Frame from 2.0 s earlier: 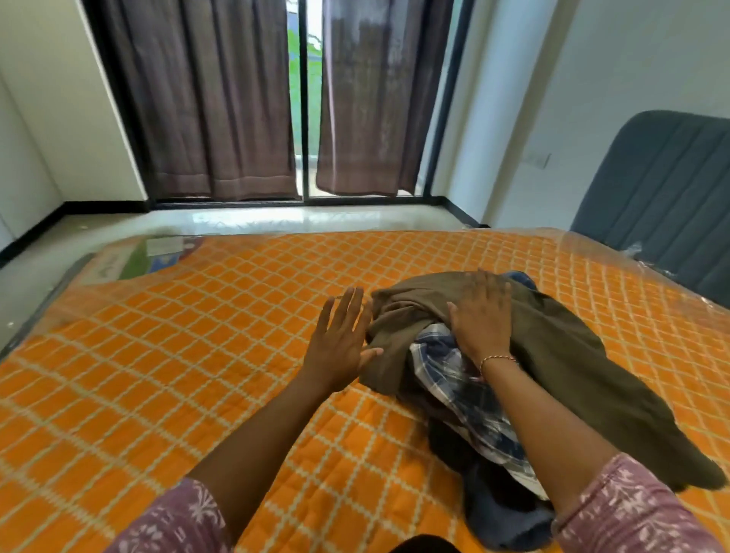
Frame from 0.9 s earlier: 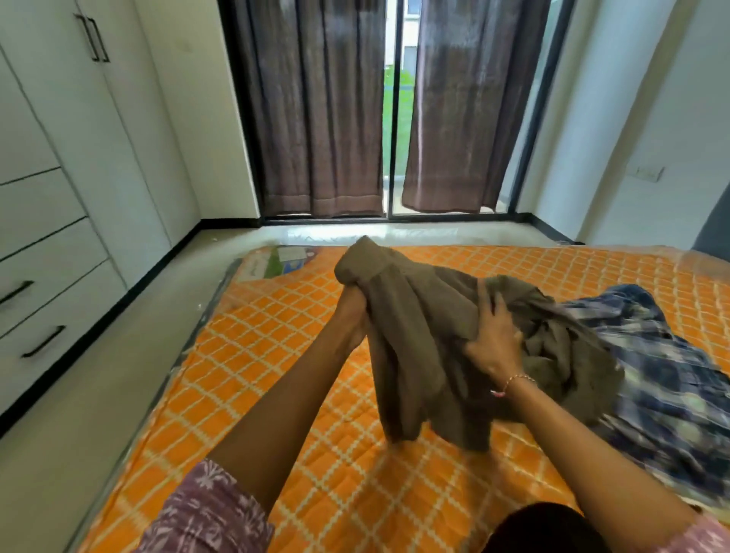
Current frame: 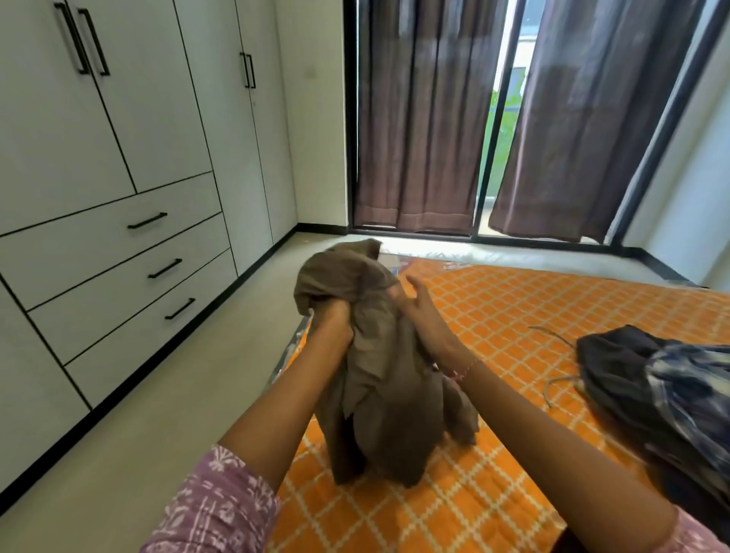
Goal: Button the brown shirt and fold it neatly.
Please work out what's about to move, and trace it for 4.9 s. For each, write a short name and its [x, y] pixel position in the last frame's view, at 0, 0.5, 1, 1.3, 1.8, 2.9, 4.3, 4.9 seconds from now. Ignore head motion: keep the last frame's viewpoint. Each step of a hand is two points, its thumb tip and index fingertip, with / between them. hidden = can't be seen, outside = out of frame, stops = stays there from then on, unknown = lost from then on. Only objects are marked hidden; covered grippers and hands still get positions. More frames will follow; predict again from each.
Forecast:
brown button-up shirt: [403, 368] [402, 376] [427, 371] [427, 377] [419, 376] [414, 374] [432, 324] [422, 302]

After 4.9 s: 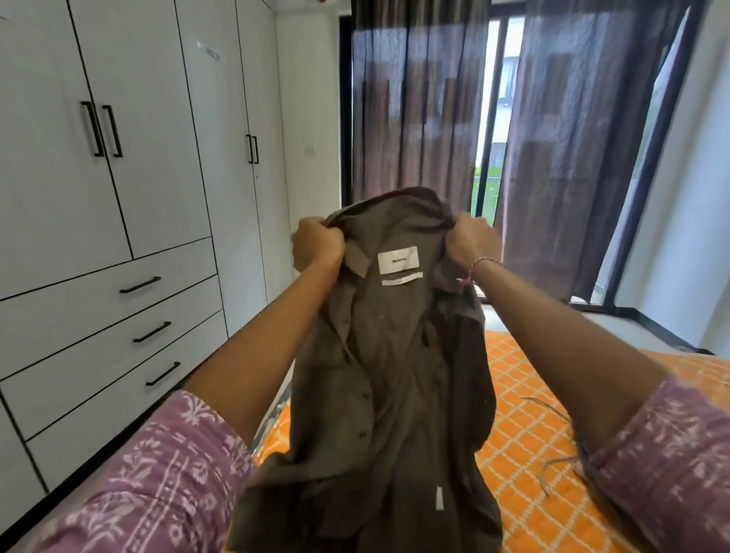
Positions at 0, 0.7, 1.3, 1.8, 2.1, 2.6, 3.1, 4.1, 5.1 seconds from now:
brown button-up shirt: [388, 388] [382, 431] [383, 468] [378, 548] [378, 541] [384, 510] [385, 511] [374, 510] [362, 506]
left hand: [329, 237]/[336, 242] [338, 326]/[341, 328] [374, 483]/[363, 443] outside/[342, 533] [351, 453]/[345, 464] [356, 441]/[348, 442] [358, 447]/[352, 448] [361, 450]/[355, 451] [350, 435]/[354, 428]
right hand: [461, 230]/[459, 234] [432, 310]/[429, 313] [401, 460]/[416, 434] [406, 549]/[414, 529] [409, 452]/[413, 459] [417, 436]/[411, 442] [414, 426]/[413, 429] [381, 447]/[379, 448] [355, 431]/[356, 430]

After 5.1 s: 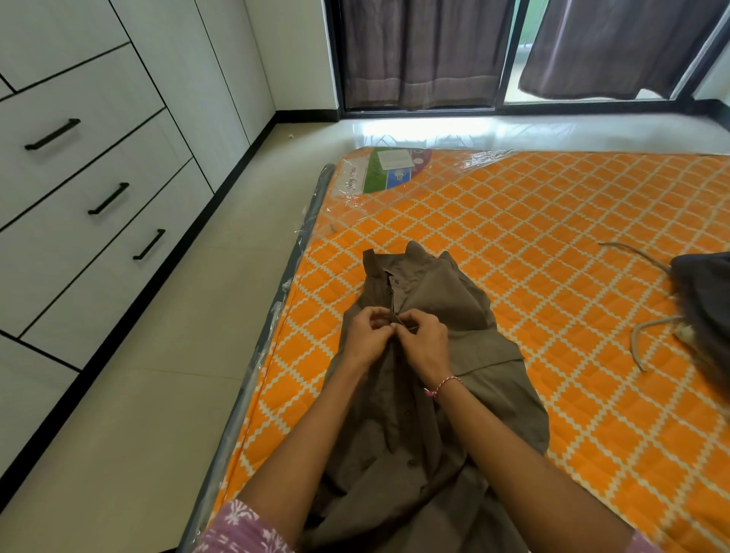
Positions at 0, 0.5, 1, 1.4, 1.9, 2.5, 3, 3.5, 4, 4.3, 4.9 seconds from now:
brown button-up shirt: [411, 410] [412, 414] [412, 415] [410, 413] [418, 419] [419, 424] [420, 425] [419, 429] [420, 449] [423, 444] [425, 452]
left hand: [385, 327]/[389, 316] [392, 322]/[387, 308] [387, 319]/[391, 305] [384, 317]/[396, 313] [394, 358]/[381, 358] [400, 324]/[384, 337] [401, 323]/[397, 342] [400, 326]/[398, 342] [411, 390]/[376, 365] [414, 353]/[398, 352] [405, 372]/[399, 379]
right hand: [391, 323]/[391, 320] [402, 320]/[399, 321] [398, 322]/[400, 319] [394, 318]/[400, 323] [412, 365]/[417, 351] [422, 331]/[427, 353] [417, 345]/[412, 344] [401, 348]/[400, 348] [413, 331]/[412, 344] [423, 321]/[417, 335] [440, 354]/[436, 338]

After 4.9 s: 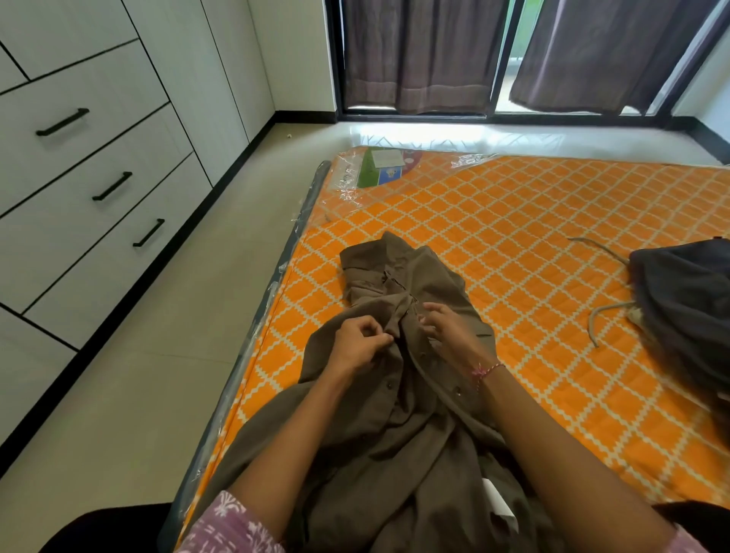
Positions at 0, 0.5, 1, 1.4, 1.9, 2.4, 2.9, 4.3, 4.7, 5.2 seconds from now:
brown button-up shirt: [401, 405] [407, 417] [405, 418] [401, 417] [400, 412] [403, 415] [406, 422] [398, 425] [395, 417] [394, 416]
left hand: [387, 337]/[381, 341] [394, 343]/[390, 360] [396, 344]/[396, 357] [397, 340]/[397, 351] [391, 370]/[387, 377] [378, 367]/[385, 375] [389, 383]/[387, 393] [396, 375]/[396, 390] [392, 357]/[391, 366] [393, 349]/[395, 364]
right hand: [418, 322]/[415, 309] [423, 345]/[423, 351] [406, 357]/[404, 352] [400, 350]/[405, 364] [399, 314]/[406, 328] [431, 389]/[434, 397] [407, 400]/[417, 410] [405, 385]/[405, 377] [402, 368]/[399, 361] [392, 360]/[400, 375]

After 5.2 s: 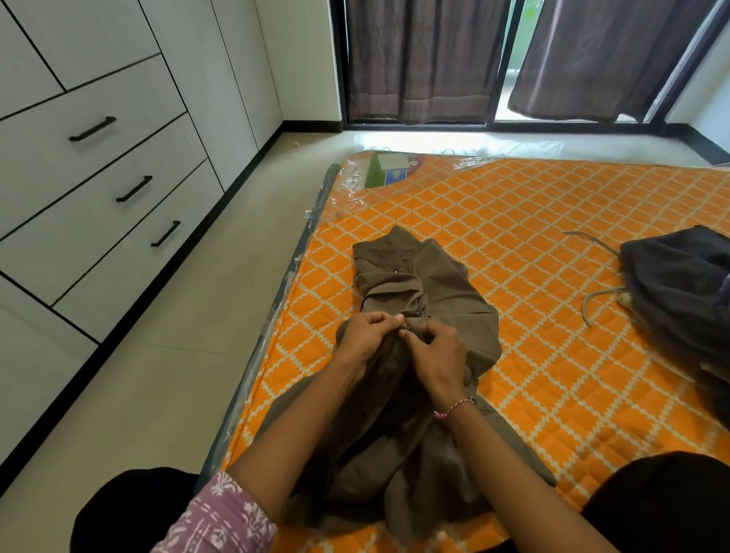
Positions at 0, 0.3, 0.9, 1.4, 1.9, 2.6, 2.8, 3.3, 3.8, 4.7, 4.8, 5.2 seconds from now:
left hand: [404, 319]/[406, 330] [399, 324]/[399, 335] [403, 326]/[403, 334] [401, 323]/[404, 334] [387, 341]/[385, 338] [394, 326]/[394, 330] [395, 324]/[394, 333] [393, 326]/[380, 351] [385, 318]/[395, 315] [385, 329]/[380, 324] [379, 327]/[376, 328] [349, 358]/[350, 354]
right hand: [403, 328]/[410, 340] [403, 338]/[400, 340] [405, 334]/[403, 331] [400, 328]/[403, 335] [382, 305]/[389, 326] [429, 340]/[423, 343] [409, 337]/[408, 336] [402, 350]/[400, 334] [382, 342]/[393, 328] [385, 288]/[387, 282] [392, 295]/[388, 290] [435, 343]/[443, 354]

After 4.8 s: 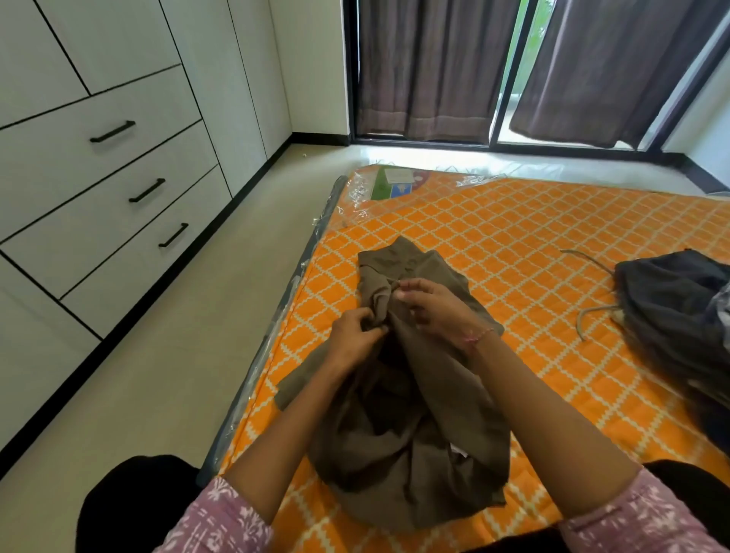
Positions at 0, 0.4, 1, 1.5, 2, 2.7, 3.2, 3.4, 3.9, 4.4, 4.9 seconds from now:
brown button-up shirt: [405, 376] [402, 382] [400, 387] [399, 386] [397, 382] [401, 382] [407, 380] [408, 385] [408, 379] [416, 352] [408, 259]
left hand: [383, 329]/[380, 330] [354, 357]/[355, 353] [372, 366]/[393, 375] [381, 364]/[377, 368] [371, 365]/[369, 352] [374, 358]/[380, 364] [386, 334]/[361, 302] [389, 365]/[392, 338] [355, 306]/[350, 316] [379, 294]/[375, 293] [344, 146]/[344, 163]
right hand: [396, 299]/[393, 295] [436, 347]/[443, 358] [385, 383]/[388, 383] [400, 366]/[403, 375] [378, 376]/[375, 375] [380, 369]/[383, 371] [360, 409]/[361, 400] [400, 349]/[400, 357] [436, 289]/[440, 287] [430, 286]/[431, 285] [459, 152]/[461, 158]

